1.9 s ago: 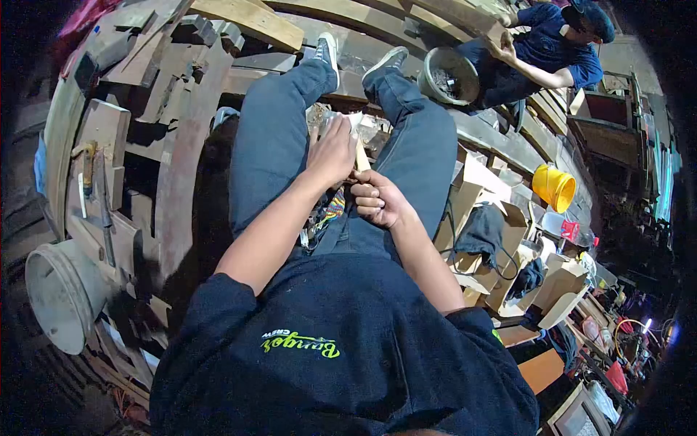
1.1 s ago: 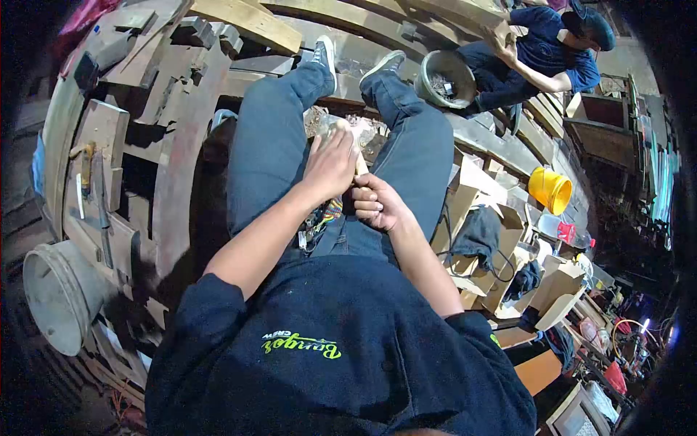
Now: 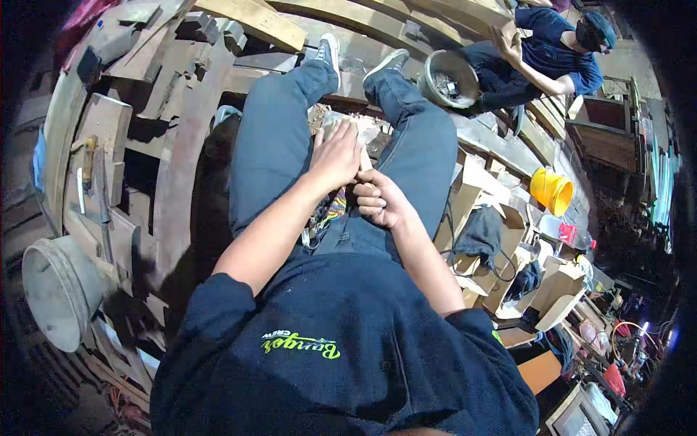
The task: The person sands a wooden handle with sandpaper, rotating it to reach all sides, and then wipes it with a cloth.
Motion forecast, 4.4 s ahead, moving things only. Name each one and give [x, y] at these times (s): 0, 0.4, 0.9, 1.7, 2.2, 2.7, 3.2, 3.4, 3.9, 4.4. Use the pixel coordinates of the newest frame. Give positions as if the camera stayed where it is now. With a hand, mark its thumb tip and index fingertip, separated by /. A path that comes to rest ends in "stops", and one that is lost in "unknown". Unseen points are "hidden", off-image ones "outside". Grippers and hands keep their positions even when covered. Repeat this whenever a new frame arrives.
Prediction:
left hand: [360, 142]/[353, 124] [361, 145]/[355, 131] [363, 145]/[357, 125] [367, 154]/[368, 142] [364, 154]/[367, 136] [356, 144]/[354, 125] [355, 135]/[351, 120] [360, 148]/[359, 128] [362, 154]/[364, 135] [360, 146]/[359, 131]
right hand: [360, 172]/[368, 182] [362, 172]/[369, 181] [360, 172]/[371, 183] [361, 172]/[367, 180] [360, 173]/[367, 180] [358, 177]/[369, 186] [354, 173]/[353, 181] [357, 176]/[357, 181] [354, 178]/[356, 181] [361, 173]/[361, 183]

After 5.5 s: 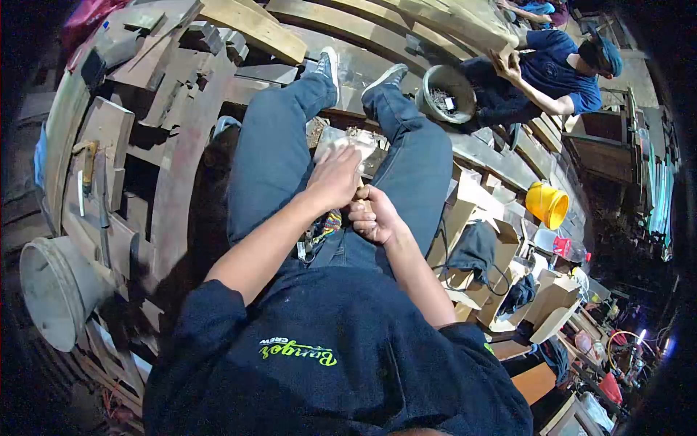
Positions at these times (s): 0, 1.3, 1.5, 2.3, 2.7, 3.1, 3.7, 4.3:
light wooden handle: [360, 189] [289, 171] [281, 186] [217, 184] [217, 182] [213, 182] [201, 204] [107, 302]
maroon sandpaper with white backing: [346, 148] [306, 146] [294, 148] [211, 146] [210, 144] [202, 143] [185, 158] [56, 256]
left hand: [358, 169]/[356, 150] [282, 142]/[306, 136] [270, 151]/[284, 150] [190, 159]/[204, 160] [189, 157]/[203, 158] [184, 157]/[199, 152] [166, 179]/[179, 175] [65, 293]/[57, 228]
right hand: [358, 190]/[360, 199] [314, 245]/[320, 189] [313, 262]/[310, 217] [518, 235]/[502, 219] [530, 259]/[517, 243] [550, 264]/[544, 241] [413, 296]/[415, 278] [440, 314]/[443, 309]

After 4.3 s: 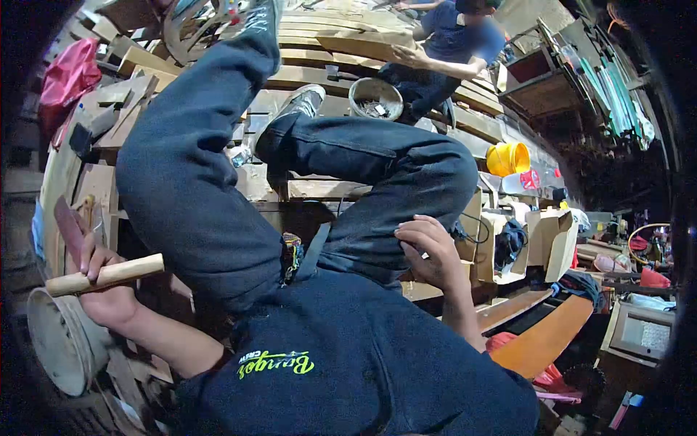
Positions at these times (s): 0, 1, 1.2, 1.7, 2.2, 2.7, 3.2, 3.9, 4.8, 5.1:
light wooden handle: [106, 276] [94, 256] [93, 255] [83, 258] [89, 173] [84, 182] [177, 94] [193, 93] [217, 65] [237, 52]
maroon sandpaper with white backing: [70, 229] [64, 214] [61, 210] [55, 218] [69, 108] [65, 123] [174, 65] [185, 64] [220, 33] [237, 27]
left hand: [71, 260]/[73, 209] [60, 242]/[62, 191] [57, 243]/[59, 190] [51, 244]/[53, 194] [56, 138]/[80, 87] [55, 149]/[70, 111] [154, 73]/[173, 63] [167, 79]/[181, 70] [198, 28]/[214, 31] [224, 22]/[244, 23]
right hand: [403, 246]/[400, 235] [443, 235]/[440, 226] [432, 238]/[430, 229] [413, 247]/[411, 237] [420, 147]/[417, 131] [387, 120]/[387, 119] [393, 197]/[390, 175] [261, 163]/[257, 130] [306, 170]/[306, 152] [345, 67]/[346, 65]

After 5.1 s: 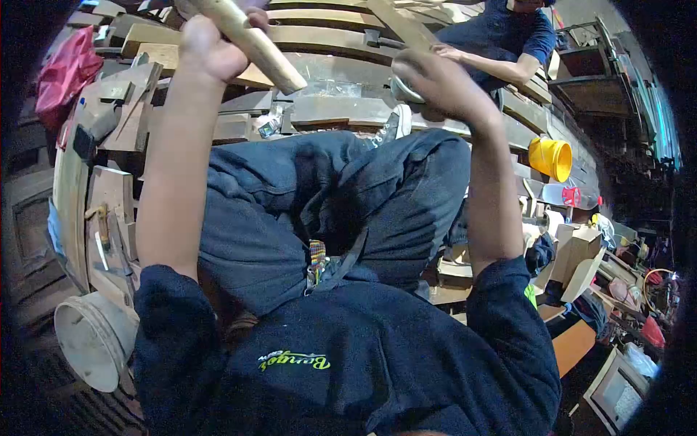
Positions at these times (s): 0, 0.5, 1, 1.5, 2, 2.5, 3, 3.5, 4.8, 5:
light wooden handle: [248, 38] [274, 56] [300, 43] [304, 42] [314, 58] [316, 59] [321, 51] [319, 56] [323, 49] [322, 48]
maroon sandpaper with white backing: [245, 7] [246, 13] [247, 18] outside [304, 29] [299, 26] [333, 45] [308, 30] [331, 40] [330, 39]
left hand: [224, 2]/outside [267, 14]/[286, 11] [233, 9]/[245, 11] [282, 7]/outside [301, 47]/[310, 31] [292, 38]/[301, 26] [315, 55]/[335, 42] [298, 45]/[309, 30] [321, 60]/[331, 37] [321, 59]/[331, 35]
right hand: [396, 68]/[397, 61] [296, 58]/[285, 52] [299, 57]/[296, 51] [306, 59]/[298, 52] [314, 73]/[315, 68] [318, 75]/[313, 69] [321, 71]/[317, 65] [320, 70]/[316, 57] [322, 64]/[322, 59] [322, 65]/[321, 59]

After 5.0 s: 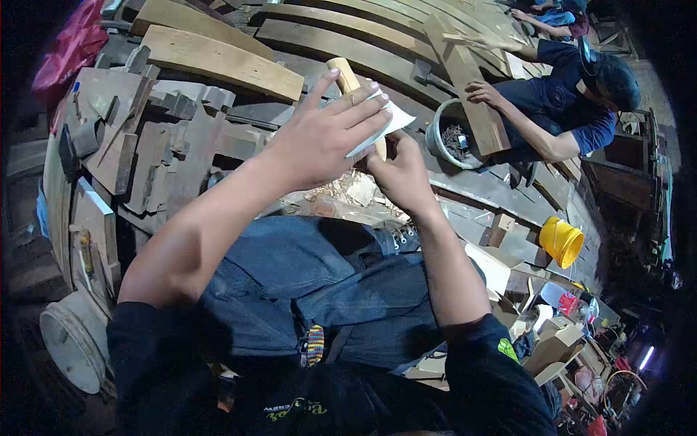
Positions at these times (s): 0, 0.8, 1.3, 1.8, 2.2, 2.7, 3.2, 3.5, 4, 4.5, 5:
light wooden handle: [369, 120] [367, 120] [360, 128] [366, 126] [365, 127] [380, 130] [375, 134] [379, 134] [387, 136] [391, 137] [382, 133]
maroon sandpaper with white backing: [386, 118] [394, 127] [354, 71] [388, 126] [358, 74] [401, 130] [375, 86] [374, 79] [385, 83] [412, 140] [369, 69]
left hand: [364, 145]/[389, 113] [376, 150]/[394, 126] [340, 103]/[355, 79] [362, 138]/[381, 119] [337, 94]/[352, 72] [365, 147]/[395, 130] [351, 114]/[372, 89] [350, 109]/[368, 83] [353, 105]/[387, 83] [385, 158]/[414, 137] [347, 100]/[370, 74]
right hand: [363, 150]/[363, 133] [367, 150]/[370, 125] [350, 159]/[349, 141] [349, 163]/[356, 141] [351, 159]/[350, 143] [372, 154]/[375, 134] [366, 168]/[364, 159] [379, 164]/[369, 154] [395, 162]/[381, 153] [396, 160]/[384, 157] [394, 166]/[383, 157]

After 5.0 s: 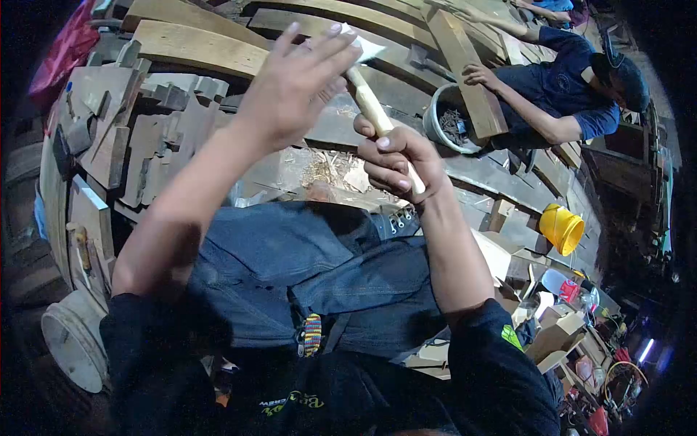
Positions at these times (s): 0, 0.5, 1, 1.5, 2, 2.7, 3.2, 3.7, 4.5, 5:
light wooden handle: [374, 111] [386, 112] [372, 99] [366, 113] [373, 115] [375, 116] [383, 106] [361, 106] [400, 85] [390, 94]
maroon sandpaper with white backing: [358, 47] [386, 65] [337, 18] [370, 56] [385, 82] [395, 102] [404, 100] [344, 40] [320, 43] [320, 56]
left hand: [336, 78]/[359, 52] [345, 89]/[379, 74] [322, 50]/[339, 20] [340, 82]/[365, 54] [352, 108]/[375, 81] [359, 120]/[387, 102] [368, 121]/[396, 98] [320, 64]/[339, 37] [313, 54]/[318, 54] [309, 48]/[324, 59]
right hand: [387, 144]/[375, 136] [403, 138]/[385, 135] [379, 108]/[349, 112] [364, 167]/[349, 119] [363, 156]/[353, 115] [367, 160]/[358, 117] [380, 162]/[367, 117] [365, 167]/[347, 121] [381, 92]/[374, 89] [382, 93]/[364, 87]

